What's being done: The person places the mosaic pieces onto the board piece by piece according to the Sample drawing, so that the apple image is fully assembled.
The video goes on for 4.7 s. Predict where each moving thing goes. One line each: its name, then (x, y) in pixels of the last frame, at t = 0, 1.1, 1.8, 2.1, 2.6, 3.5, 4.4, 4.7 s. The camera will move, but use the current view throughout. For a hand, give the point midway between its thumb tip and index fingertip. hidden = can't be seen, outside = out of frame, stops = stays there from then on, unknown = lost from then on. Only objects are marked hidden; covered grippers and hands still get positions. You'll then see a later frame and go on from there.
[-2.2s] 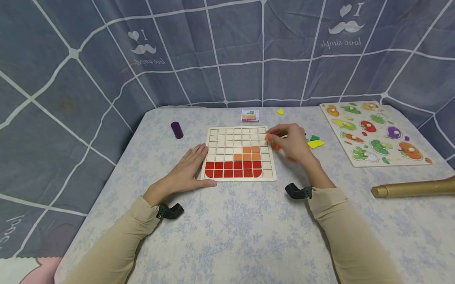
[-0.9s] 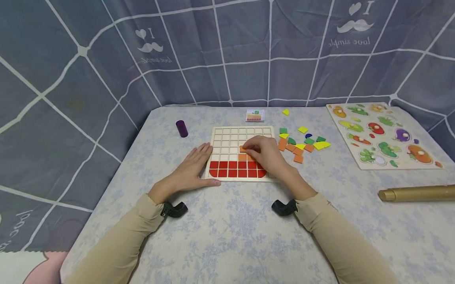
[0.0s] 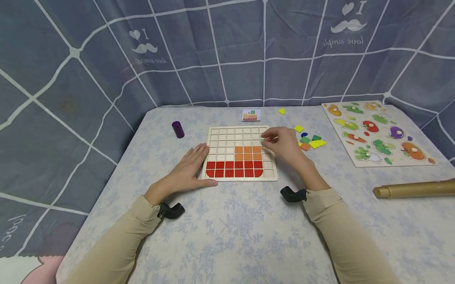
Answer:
orange square tile: hidden (277, 146) (265, 144) (250, 152) (233, 155) (229, 157) stops
right hand: (260, 140) (275, 149) (262, 147) (248, 153) (231, 156) (230, 155) (274, 138) (275, 140)

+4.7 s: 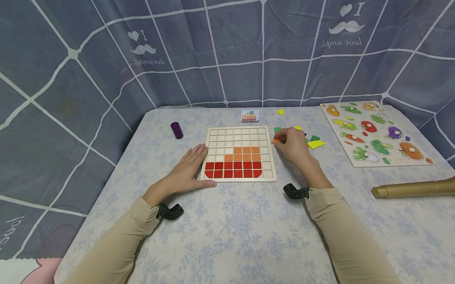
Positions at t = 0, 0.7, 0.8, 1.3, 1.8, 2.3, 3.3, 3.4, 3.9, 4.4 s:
orange square tile: (277, 141) (266, 138) (261, 140) (245, 151) (231, 150) stops
right hand: (274, 140) (264, 138) (258, 141) (241, 154) (228, 152) (226, 152) (278, 133) (282, 135) (282, 139) (278, 134)

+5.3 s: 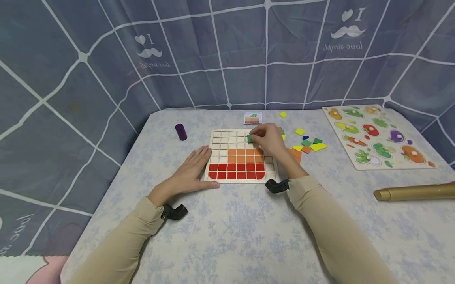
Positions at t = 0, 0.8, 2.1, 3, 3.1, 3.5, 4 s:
yellow quarter-circle tile: (284, 136) (284, 136) (282, 137) (254, 139) (249, 141) (243, 145) (240, 145)
right hand: (249, 135) (244, 137) (280, 134) (252, 140) (248, 142) (242, 145) (240, 145)

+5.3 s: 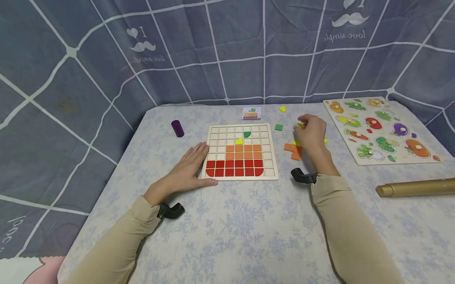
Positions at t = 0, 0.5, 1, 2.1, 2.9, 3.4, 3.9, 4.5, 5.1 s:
yellow square tile: (300, 125) (297, 126) (295, 126) (248, 141) stops
right hand: (295, 122) (296, 127) (295, 127) (248, 141) (254, 136) (295, 124) (321, 138) (321, 144) (321, 145)

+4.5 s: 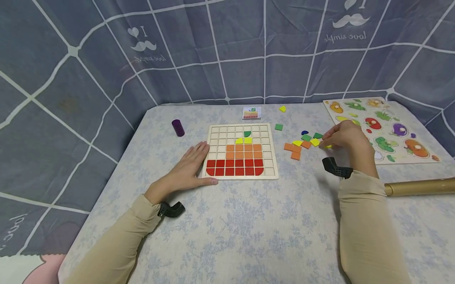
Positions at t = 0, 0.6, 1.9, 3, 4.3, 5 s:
yellow quarter-circle tile: (327, 144) (324, 142) (255, 140) stops
green square tile: (306, 137) (306, 137) (306, 137) hidden (294, 129) (241, 133)
right hand: (321, 144) (321, 145) (254, 137) (288, 127) (292, 129) (239, 129)

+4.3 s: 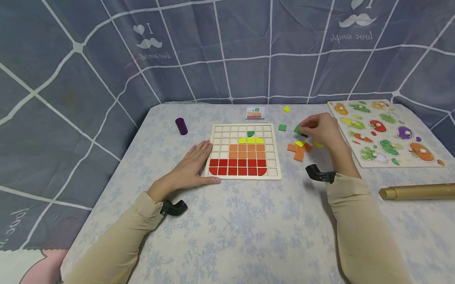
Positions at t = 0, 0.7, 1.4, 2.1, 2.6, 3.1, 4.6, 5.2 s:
green square tile: (298, 129) (244, 133) stops
green square tile: (282, 127) (282, 127) (282, 127) (282, 126) (271, 124) (251, 126) stops
right hand: (296, 130) (242, 128) (246, 130) (278, 126) (267, 123) (247, 125) (308, 126) (318, 136)

